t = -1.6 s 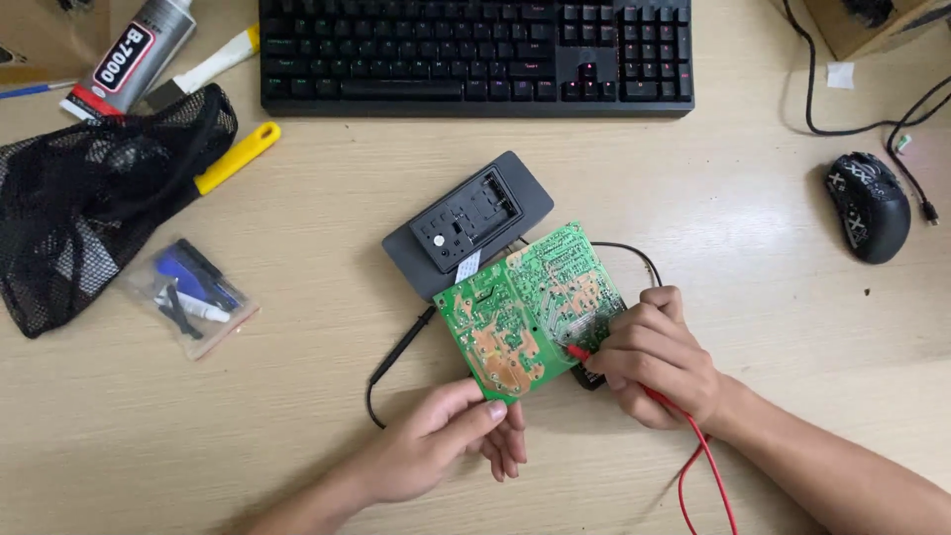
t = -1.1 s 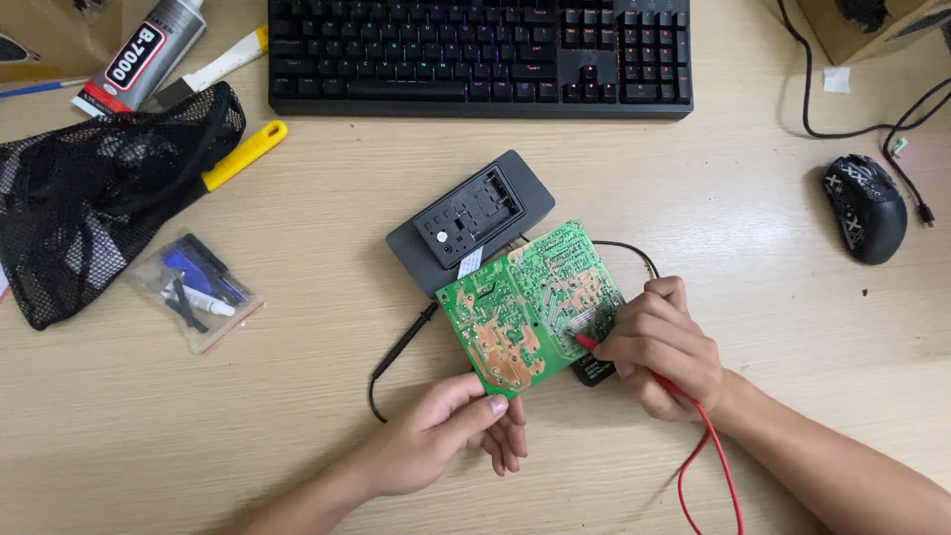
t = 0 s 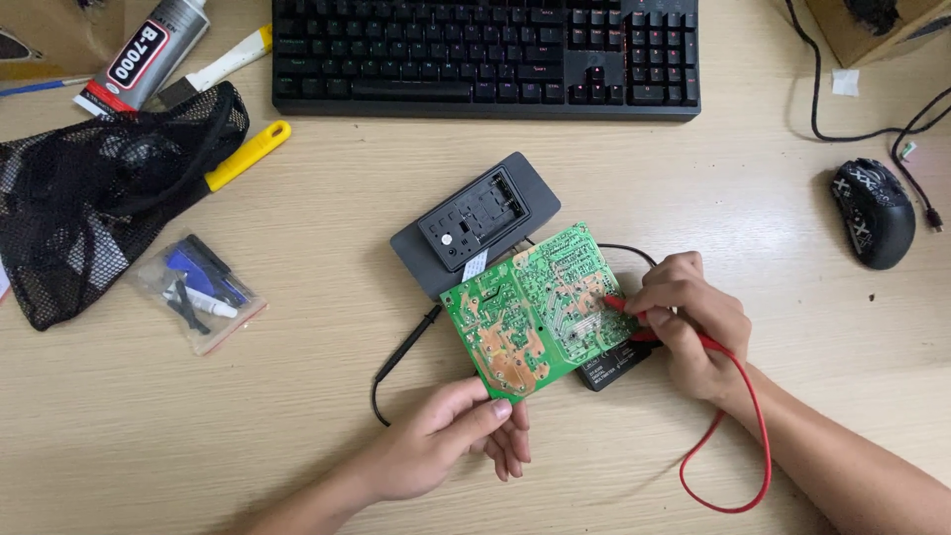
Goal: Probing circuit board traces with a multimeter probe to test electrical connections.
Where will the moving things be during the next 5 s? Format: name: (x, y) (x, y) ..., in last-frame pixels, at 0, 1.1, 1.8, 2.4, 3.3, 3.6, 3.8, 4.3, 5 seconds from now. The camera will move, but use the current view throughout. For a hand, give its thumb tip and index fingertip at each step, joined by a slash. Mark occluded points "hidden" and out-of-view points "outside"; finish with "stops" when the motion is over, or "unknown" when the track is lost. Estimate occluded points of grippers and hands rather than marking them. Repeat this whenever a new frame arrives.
red multimeter probe: (661, 322) (659, 354) (648, 383) (643, 389) (627, 411) (613, 400) (606, 395) (615, 361) (634, 326)
right hand: (659, 306)/(634, 314) (654, 333)/(630, 348) (643, 370)/(618, 375) (644, 383)/(618, 384) (631, 413)/(596, 401) (593, 405)/(582, 389) (586, 401)/(578, 378) (603, 364)/(590, 344) (624, 327)/(607, 308)

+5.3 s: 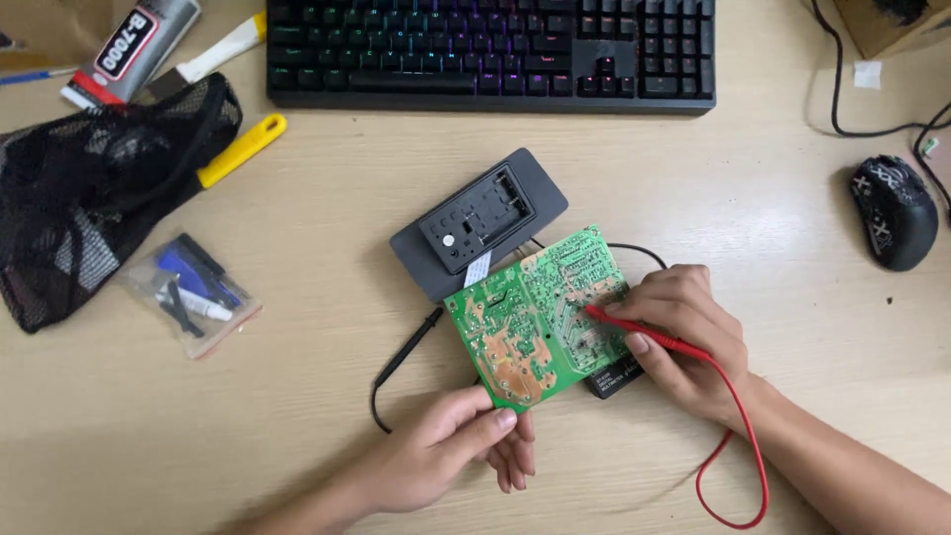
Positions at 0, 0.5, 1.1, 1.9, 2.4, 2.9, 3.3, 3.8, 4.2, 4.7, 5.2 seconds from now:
red multimeter probe: (645, 333) (649, 322) (642, 304) (653, 294) (659, 288) (670, 282) (679, 275) (672, 304) (668, 336) (671, 353) (668, 354)
right hand: (633, 336)/(619, 313) (641, 320)/(624, 303) (633, 303)/(618, 280) (643, 292)/(622, 276) (649, 286)/(623, 271) (661, 279)/(637, 268) (674, 272)/(651, 263) (661, 299)/(641, 285) (654, 334)/(630, 316) (647, 346)/(620, 327) (644, 348)/(614, 328)

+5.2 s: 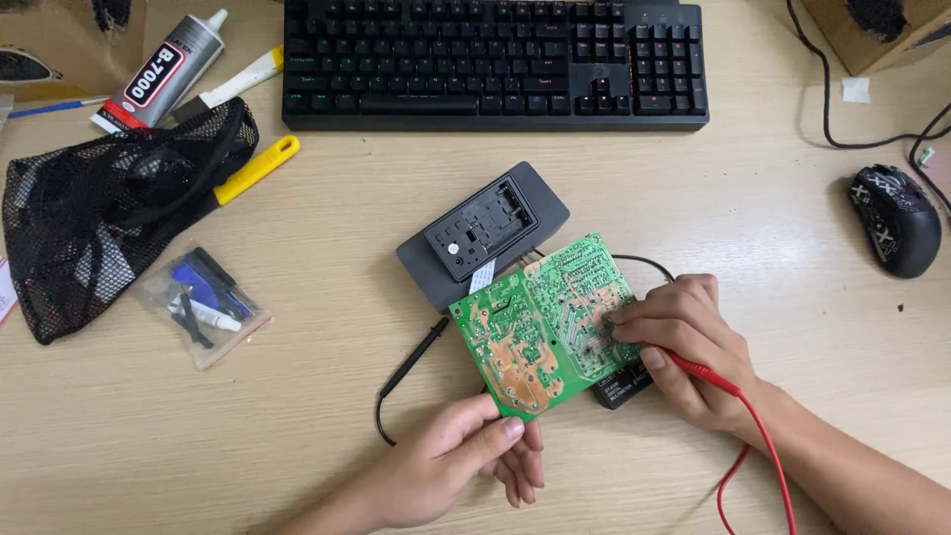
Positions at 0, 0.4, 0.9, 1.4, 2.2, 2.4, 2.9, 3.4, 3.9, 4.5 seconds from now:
red multimeter probe: (675, 358) (674, 364) (674, 362) (667, 367) (669, 378) (672, 376) (671, 355) (691, 315) (681, 320) (658, 313)
right hand: (650, 352)/(619, 335) (649, 356)/(619, 339) (655, 356)/(624, 340) (642, 358)/(608, 338) (640, 369)/(618, 346) (639, 368)/(618, 343) (645, 349)/(627, 329) (670, 301)/(642, 297) (656, 309)/(645, 298) (649, 313)/(631, 297)

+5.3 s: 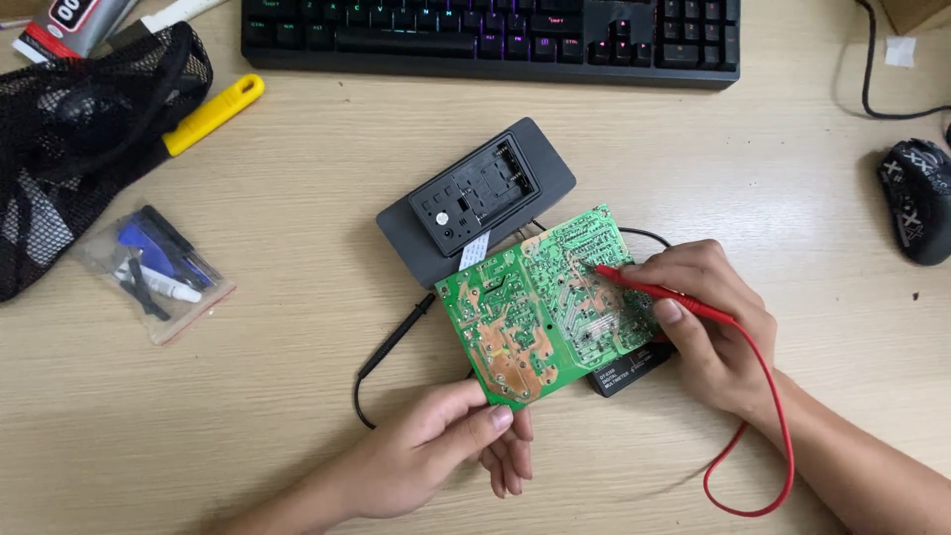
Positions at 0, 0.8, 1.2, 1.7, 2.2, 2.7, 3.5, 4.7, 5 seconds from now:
red multimeter probe: (664, 296) (697, 272) (692, 294) (697, 315) (675, 364) (642, 406) (631, 401) (621, 359) (626, 359)
right hand: (665, 300)/(631, 273) (704, 272)/(666, 254) (698, 293)/(661, 280) (709, 313)/(664, 303) (672, 368)/(637, 350) (637, 416)/(602, 384) (624, 413)/(590, 378) (613, 368)/(591, 330) (620, 372)/(599, 332)

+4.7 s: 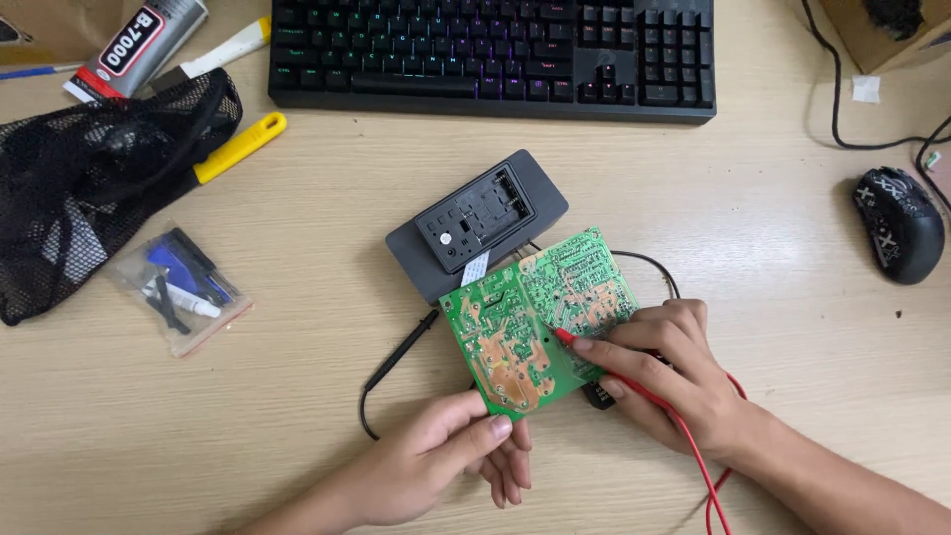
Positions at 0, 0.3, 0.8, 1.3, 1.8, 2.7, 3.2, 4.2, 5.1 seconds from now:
red multimeter probe: (615, 372) (619, 372) (630, 375) (626, 368) (641, 359) (672, 343) (676, 377) (645, 409) (627, 375)
right hand: (608, 380)/(586, 344) (614, 384)/(593, 346) (628, 383)/(601, 348) (623, 379)/(595, 341) (636, 363)/(613, 335) (669, 344)/(644, 328) (671, 379)/(644, 366) (640, 422)/(615, 399) (622, 386)/(601, 359)

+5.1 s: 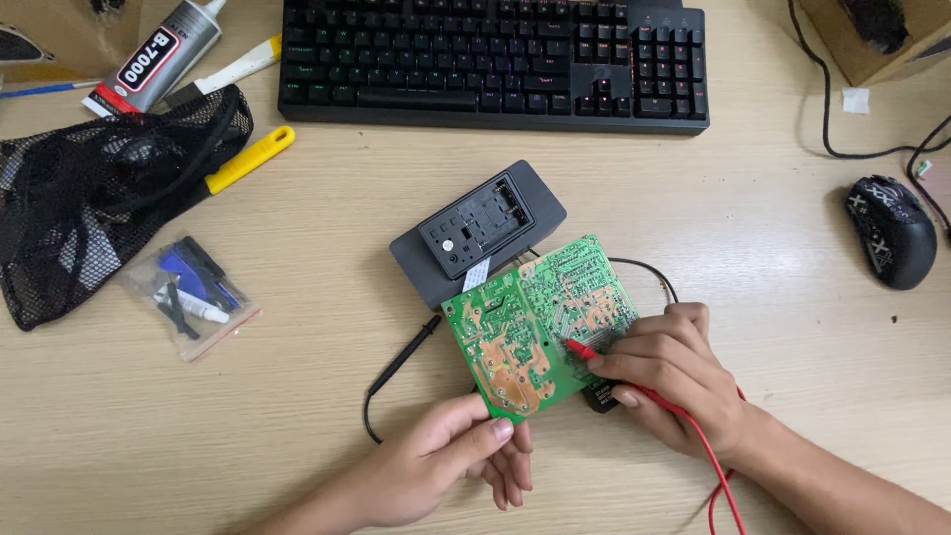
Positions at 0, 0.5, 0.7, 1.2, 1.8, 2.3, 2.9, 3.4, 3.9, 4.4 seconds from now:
red multimeter probe: (626, 379) (644, 361) (654, 351) (671, 342) (681, 372) (653, 412) (624, 418) (631, 378) (650, 350) (672, 341)
right hand: (621, 389)/(600, 363) (640, 369)/(617, 347) (654, 357)/(630, 342) (677, 338)/(646, 331) (684, 371)/(656, 363) (648, 429)/(625, 398) (620, 435)/(592, 405) (631, 390)/(604, 367) (653, 355)/(628, 344) (680, 337)/(651, 331)

